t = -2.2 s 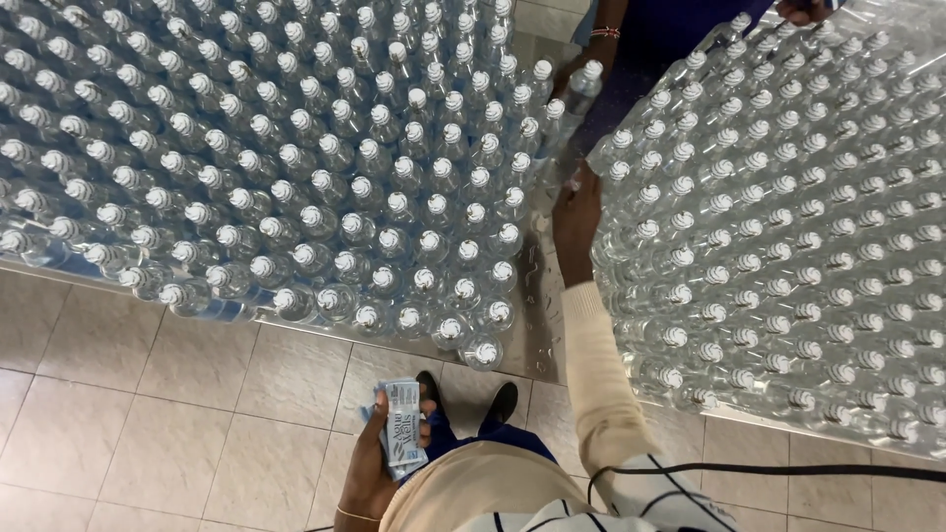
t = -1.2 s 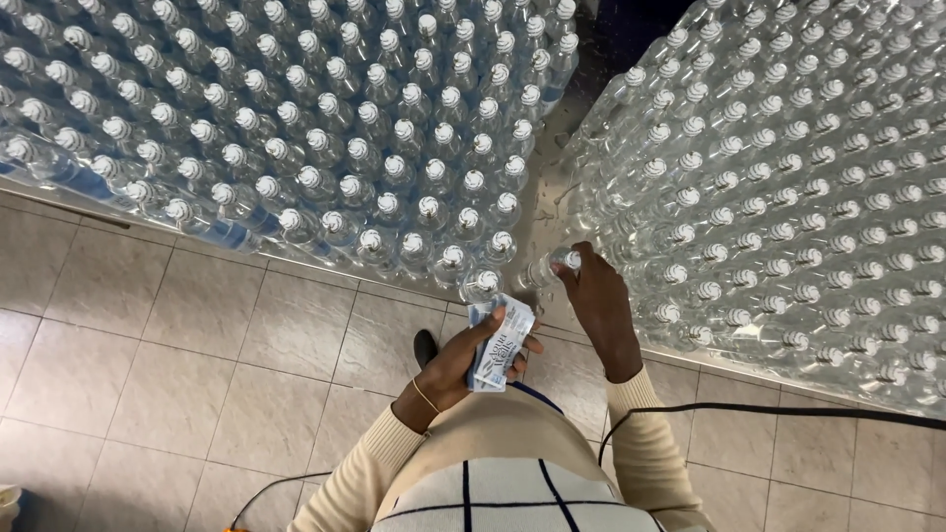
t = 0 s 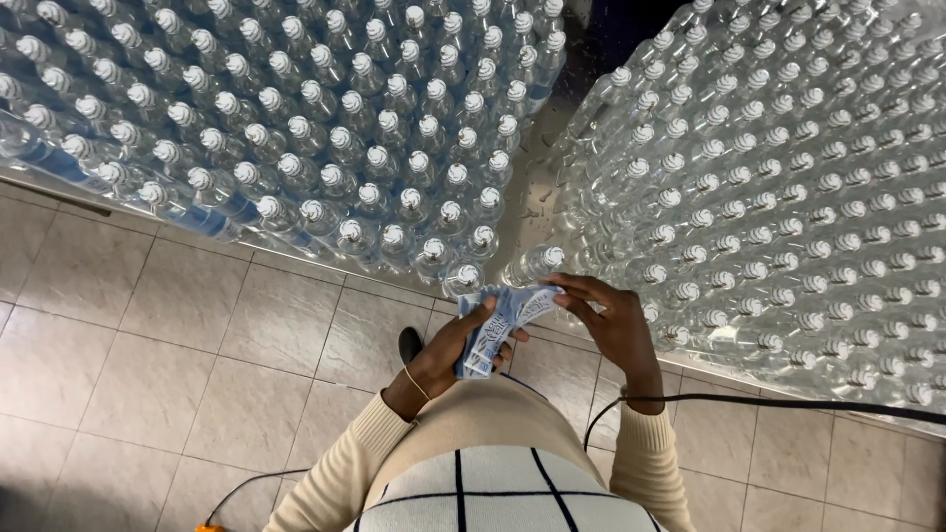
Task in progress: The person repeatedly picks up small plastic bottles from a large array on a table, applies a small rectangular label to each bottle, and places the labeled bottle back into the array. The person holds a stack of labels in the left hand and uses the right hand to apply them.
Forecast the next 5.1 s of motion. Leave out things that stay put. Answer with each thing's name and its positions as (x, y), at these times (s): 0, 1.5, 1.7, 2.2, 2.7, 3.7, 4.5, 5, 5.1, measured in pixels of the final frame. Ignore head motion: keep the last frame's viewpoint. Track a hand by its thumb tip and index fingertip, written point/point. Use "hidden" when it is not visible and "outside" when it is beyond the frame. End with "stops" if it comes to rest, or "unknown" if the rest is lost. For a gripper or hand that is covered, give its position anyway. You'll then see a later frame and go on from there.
stack of blue and white labels: (483, 337) (462, 339) (462, 336) (456, 341) (453, 335) (413, 328) (495, 338) (508, 344) (507, 345)
clear bottle with white cap: (535, 265) (545, 271) (547, 270) (545, 262) (542, 252) (560, 100) stops
blue and white sleeve label: (532, 301) (534, 276) (535, 275) (532, 267) (533, 257) (551, 115) stops
left hand: (493, 296)/(520, 324) (459, 302)/(498, 320) (459, 304)/(497, 319) (451, 308)/(488, 318) (447, 304)/(485, 316) (398, 299)/(437, 301) (497, 304)/(529, 326) (519, 308)/(545, 340) (521, 307)/(546, 337)
right hand: (556, 298)/(550, 272) (535, 292)/(560, 265) (529, 292)/(554, 269) (530, 283)/(557, 254) (525, 273)/(550, 246) (566, 164)/(582, 129) (556, 244)/(574, 242) (533, 323)/(534, 288) (535, 321)/(538, 283)

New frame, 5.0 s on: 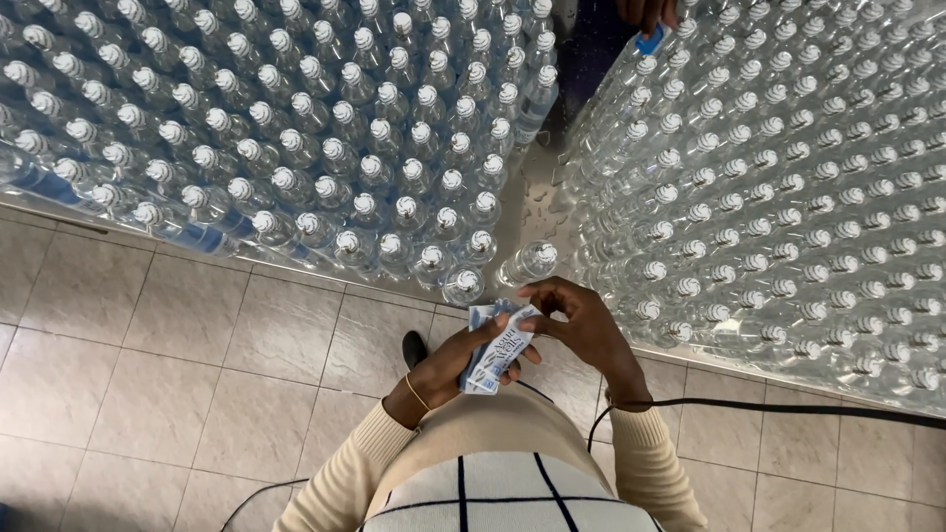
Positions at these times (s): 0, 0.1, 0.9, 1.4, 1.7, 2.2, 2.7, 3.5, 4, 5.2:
stack of blue and white labels: (495, 349) (495, 349) (473, 335) (472, 335) (461, 341) (453, 342) (426, 341) (462, 337) (487, 338) (491, 339)
clear bottle with white cap: (529, 262) (529, 262) (529, 262) (532, 266) (530, 268) (533, 264) (541, 167) (530, 132) stops
clear bottle with white cap: hidden hidden hidden hidden hidden hidden hidden (618, 151) (541, 264) (534, 274)
blue and white sleeve label: (513, 334) (512, 335) (535, 263) (534, 264) (520, 273) (518, 272) (532, 179) (524, 146) stops
left hand: (505, 311)/(534, 342) (507, 310)/(534, 340) (470, 304)/(509, 320) (473, 304)/(506, 323) (460, 307)/(495, 324) (449, 310)/(486, 322) (415, 310)/(458, 316) (455, 306)/(496, 313) (490, 304)/(525, 326) (493, 310)/(526, 333)
right hand: (521, 325)/(521, 290) (523, 323)/(525, 285) (564, 255)/(561, 235) (529, 281)/(564, 241) (516, 285)/(548, 253) (517, 284)/(541, 264) (520, 187)/(553, 176) (621, 134)/(631, 148) (546, 253)/(561, 249) (582, 258)/(588, 234)

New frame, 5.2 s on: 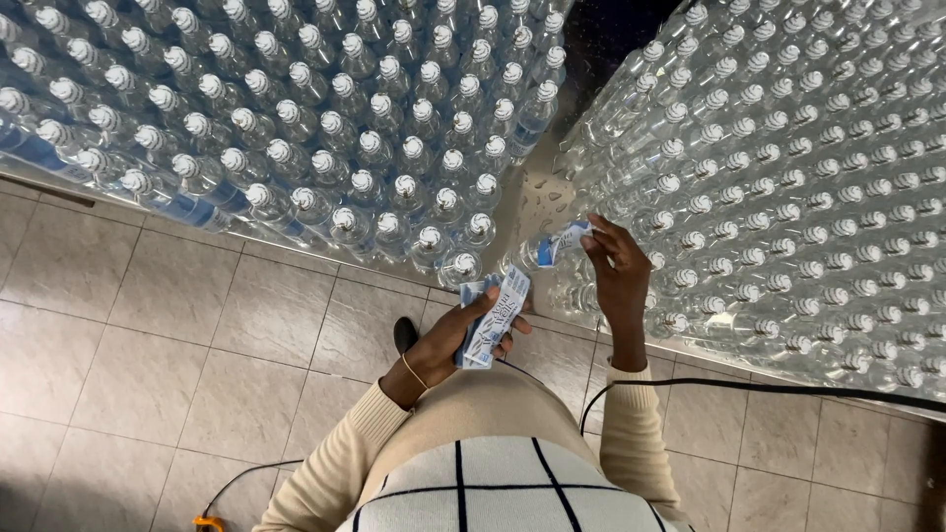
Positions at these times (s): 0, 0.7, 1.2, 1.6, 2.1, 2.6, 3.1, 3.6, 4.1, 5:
stack of blue and white labels: (492, 318) (489, 319) (478, 318) (474, 318) (469, 316) (452, 311) (446, 310) (462, 316) (489, 324) (482, 318)
clear bottle with white cap: (538, 254) (540, 252) (535, 253) (536, 252) (537, 253) (539, 200) (535, 138) stops
clear bottle with white cap: hidden hidden hidden hidden hidden hidden hidden (638, 118) (540, 252) (537, 252)
blue and white sleeve label: (562, 242) (550, 246) (533, 252) (525, 254) (522, 257) (530, 208) (528, 149) stops
left hand: (495, 288)/(527, 313) (493, 288)/(521, 317) (481, 287)/(510, 313) (477, 287)/(506, 315) (468, 286)/(500, 313) (450, 285)/(485, 305) (442, 282)/(477, 299) (455, 291)/(493, 307) (489, 294)/(519, 325) (489, 286)/(520, 308)
right hand: (586, 241)/(593, 216) (544, 270)/(575, 224) (530, 270)/(563, 228) (518, 270)/(557, 231) (518, 275)/(543, 251) (517, 228)/(547, 206) (555, 167)/(590, 137) (635, 101)/(652, 102) (542, 245)/(559, 240) (584, 240)/(592, 221)

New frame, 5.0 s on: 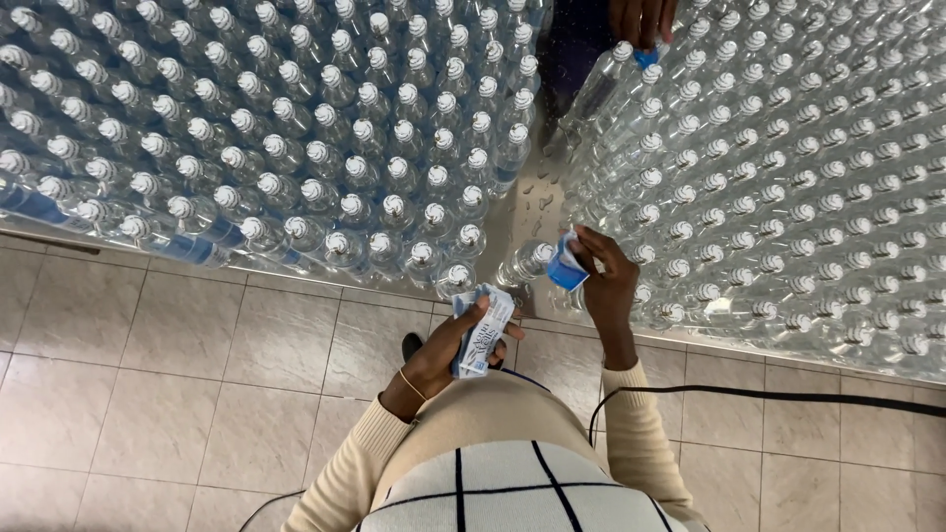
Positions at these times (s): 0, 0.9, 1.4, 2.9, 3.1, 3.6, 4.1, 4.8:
stack of blue and white labels: (480, 331) (473, 333) (469, 333) (456, 334) (463, 336) (481, 348) stops
clear bottle with white cap: (528, 262) (531, 264) (529, 269) (503, 195) stops
clear bottle with white cap: hidden hidden hidden hidden (584, 296) (574, 293) (520, 284) (520, 284)
blue and white sleeve label: (566, 263) (536, 261) (537, 265) (498, 205) stops
left hand: (483, 299)/(517, 317) (476, 300)/(510, 315) (473, 300)/(507, 316) (457, 303)/(492, 318) (467, 303)/(501, 319) (486, 316)/(518, 336) (488, 320)/(522, 343) (485, 315)/(514, 340)
right hand: (573, 244)/(579, 226) (552, 278)/(559, 250) (530, 288)/(564, 236) (520, 240)/(545, 205) (596, 277)/(621, 260) (585, 282)/(601, 282) (513, 338)/(515, 296) (523, 323)/(517, 298)

